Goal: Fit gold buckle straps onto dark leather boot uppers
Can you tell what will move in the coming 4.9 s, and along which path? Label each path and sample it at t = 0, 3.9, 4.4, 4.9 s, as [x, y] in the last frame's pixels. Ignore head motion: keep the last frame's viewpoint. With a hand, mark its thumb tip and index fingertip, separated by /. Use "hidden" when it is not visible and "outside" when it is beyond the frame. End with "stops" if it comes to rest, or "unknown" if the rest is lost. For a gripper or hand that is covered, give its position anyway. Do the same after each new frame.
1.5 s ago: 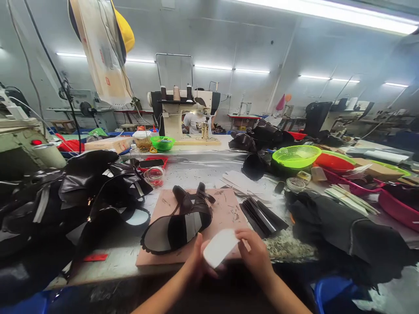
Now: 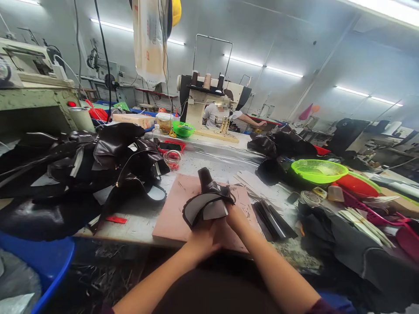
dark leather boot upper with gold buckle: [209, 201] [240, 194] [237, 196] [228, 183]

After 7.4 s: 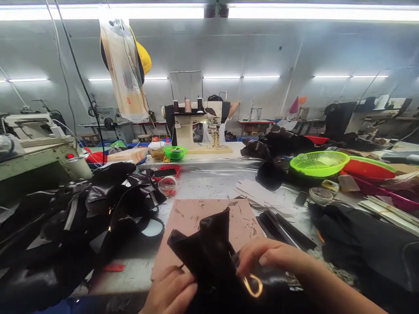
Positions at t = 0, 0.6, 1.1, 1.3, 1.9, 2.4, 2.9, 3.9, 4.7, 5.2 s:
dark leather boot upper with gold buckle: [213, 262] [208, 263] [208, 269] [210, 271] [213, 273] [215, 271] [218, 270] [216, 270] [207, 274] [204, 287]
left hand: [187, 292]/[198, 288] [195, 237]/[199, 242] [205, 248]/[205, 240] [208, 251]/[209, 241] [209, 252]/[214, 248] [204, 256]/[214, 250] [204, 255]/[216, 261] [196, 238]/[203, 239] [191, 261]/[198, 264] [189, 261]/[194, 264]
right hand: [256, 265]/[246, 277] [216, 230]/[218, 230] [212, 248]/[205, 239] [221, 241]/[218, 247] [215, 264]/[214, 270] [219, 256]/[218, 253] [227, 262]/[227, 258] [217, 248]/[224, 248] [217, 266]/[213, 268] [215, 273]/[225, 280]

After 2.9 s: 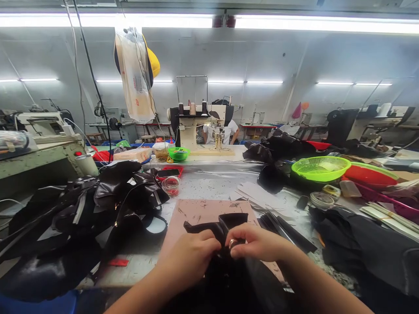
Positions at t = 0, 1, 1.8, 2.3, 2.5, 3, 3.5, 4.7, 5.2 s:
dark leather boot upper with gold buckle: [221, 263] [219, 262] [210, 267] [207, 280] [208, 284] [207, 276] [212, 280] [215, 282] [216, 281]
left hand: [207, 249]/[219, 255] [201, 232]/[208, 234] [195, 254]/[202, 258] [193, 255]/[198, 257] [196, 256]/[198, 263] [205, 257]/[210, 260] [207, 259]/[211, 264] [207, 260]/[213, 263] [207, 258]/[213, 252]
right hand: [230, 256]/[230, 253] [220, 242]/[226, 243] [220, 260]/[215, 262] [218, 268]/[227, 274] [217, 273]/[221, 272] [218, 265]/[221, 265] [216, 254]/[213, 256] [214, 244]/[215, 247] [223, 257]/[225, 259]

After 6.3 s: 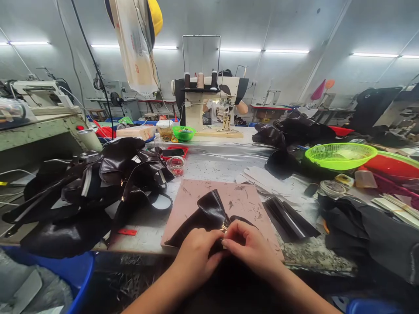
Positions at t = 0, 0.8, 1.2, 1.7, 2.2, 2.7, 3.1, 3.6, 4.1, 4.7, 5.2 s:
left hand: [219, 253]/[224, 238] [205, 247]/[218, 236] [206, 244]/[216, 244] [206, 248]/[218, 247] [216, 244]/[222, 244] [206, 247]/[212, 243] [208, 245]/[215, 241] [214, 242]/[222, 244] [221, 246]/[220, 240] [214, 244]/[220, 242] [225, 244]/[220, 246]
right hand: [224, 240]/[228, 241] [229, 250]/[229, 243] [227, 250]/[217, 244] [233, 248]/[221, 245] [233, 251]/[220, 238] [233, 245]/[218, 233] [229, 249]/[222, 242] [234, 257]/[224, 243] [236, 241]/[216, 231] [229, 243]/[230, 247] [229, 255]/[236, 269]

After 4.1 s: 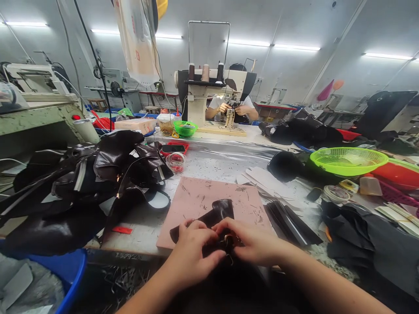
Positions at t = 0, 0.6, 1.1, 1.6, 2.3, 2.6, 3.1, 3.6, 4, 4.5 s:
dark leather boot upper with gold buckle: [227, 262] [219, 260] [220, 263] [221, 260] [220, 259] [220, 262] [223, 271] [224, 271] [222, 257] [221, 250]
left hand: [220, 253]/[220, 247] [213, 250]/[220, 248] [225, 252]/[219, 253] [225, 240]/[219, 246] [214, 251]/[223, 239] [218, 251]/[218, 239] [230, 264]/[225, 263] [232, 256]/[220, 262] [224, 242]/[221, 245] [217, 240]/[214, 230]
right hand: [237, 249]/[216, 237] [229, 250]/[230, 254] [229, 263]/[237, 280] [235, 260]/[243, 274] [226, 250]/[219, 238] [235, 258]/[216, 240] [235, 264]/[218, 244] [235, 265]/[211, 233] [233, 251]/[221, 221] [226, 252]/[223, 217]

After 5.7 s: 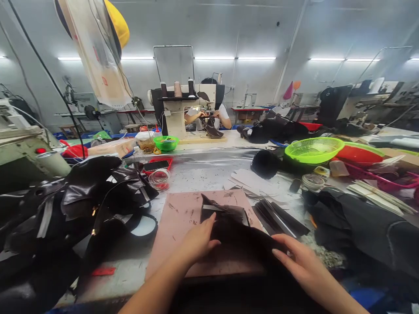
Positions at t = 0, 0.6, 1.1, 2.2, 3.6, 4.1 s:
dark leather boot upper with gold buckle: [237, 244] [242, 249] [242, 248] [238, 261] [217, 252] [216, 252]
small metal thread snips: hidden hidden [259, 192] [255, 233] hidden hidden
left hand: [219, 245]/[218, 217] [236, 232]/[235, 235] [232, 230]/[235, 226] [225, 233]/[219, 233] [186, 242]/[188, 236] [183, 237]/[187, 238]
right hand: [269, 253]/[262, 246] [270, 206]/[267, 207] [269, 197]/[267, 196] [269, 223]/[272, 232] [231, 250]/[223, 233] [230, 252]/[223, 230]

